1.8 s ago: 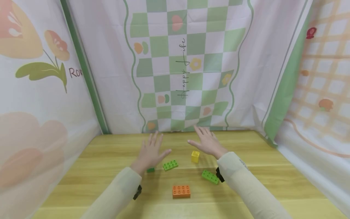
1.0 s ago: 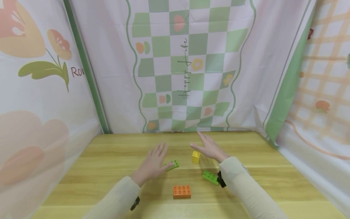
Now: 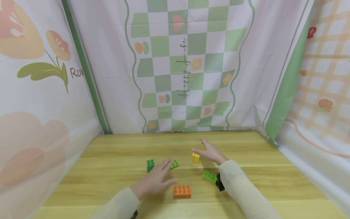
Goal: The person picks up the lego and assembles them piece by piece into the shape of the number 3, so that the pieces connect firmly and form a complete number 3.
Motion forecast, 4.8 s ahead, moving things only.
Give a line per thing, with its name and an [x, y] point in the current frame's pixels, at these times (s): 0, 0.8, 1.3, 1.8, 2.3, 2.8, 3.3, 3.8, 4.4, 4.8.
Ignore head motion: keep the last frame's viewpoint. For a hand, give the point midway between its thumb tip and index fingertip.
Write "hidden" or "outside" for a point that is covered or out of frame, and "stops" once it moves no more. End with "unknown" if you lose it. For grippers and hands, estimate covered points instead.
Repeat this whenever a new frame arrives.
left hand: [182, 169] [183, 177] [184, 180] [185, 184] [186, 190] stops
right hand: [203, 143] [203, 148] [203, 151] [203, 153] [204, 156] [205, 157] [205, 155] [204, 150] [202, 150] [200, 151]

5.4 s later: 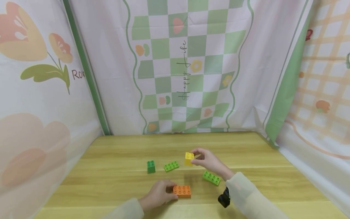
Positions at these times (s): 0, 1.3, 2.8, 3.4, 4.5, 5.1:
yellow square lego brick: [189, 159] [188, 174] [187, 185] stops
right hand: [197, 157] [196, 172] [194, 183] stops

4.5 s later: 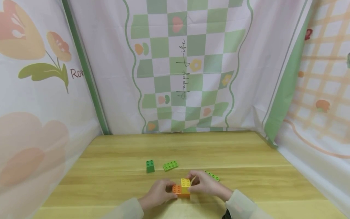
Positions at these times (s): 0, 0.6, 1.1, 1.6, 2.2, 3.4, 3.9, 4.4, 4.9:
right hand: [194, 186] [194, 185] [194, 185] [194, 185] [196, 179] [213, 167] [218, 171] [220, 177] [221, 181]

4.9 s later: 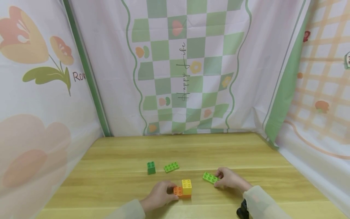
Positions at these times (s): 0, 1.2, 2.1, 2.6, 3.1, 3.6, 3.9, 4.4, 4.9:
light green flat lego plate: [211, 178] [206, 170] [197, 164] [192, 167] [187, 171] [185, 176] [184, 178] stops
right hand: [222, 182] [217, 173] [208, 166] [203, 168] [199, 172] [196, 177] [195, 178] stops

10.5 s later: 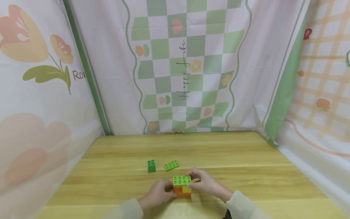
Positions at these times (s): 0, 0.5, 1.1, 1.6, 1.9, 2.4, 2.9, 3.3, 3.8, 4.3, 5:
left hand: [184, 192] [185, 191] [185, 192] [184, 192] [183, 184] [173, 166] [163, 160] [159, 159] [158, 163] stops

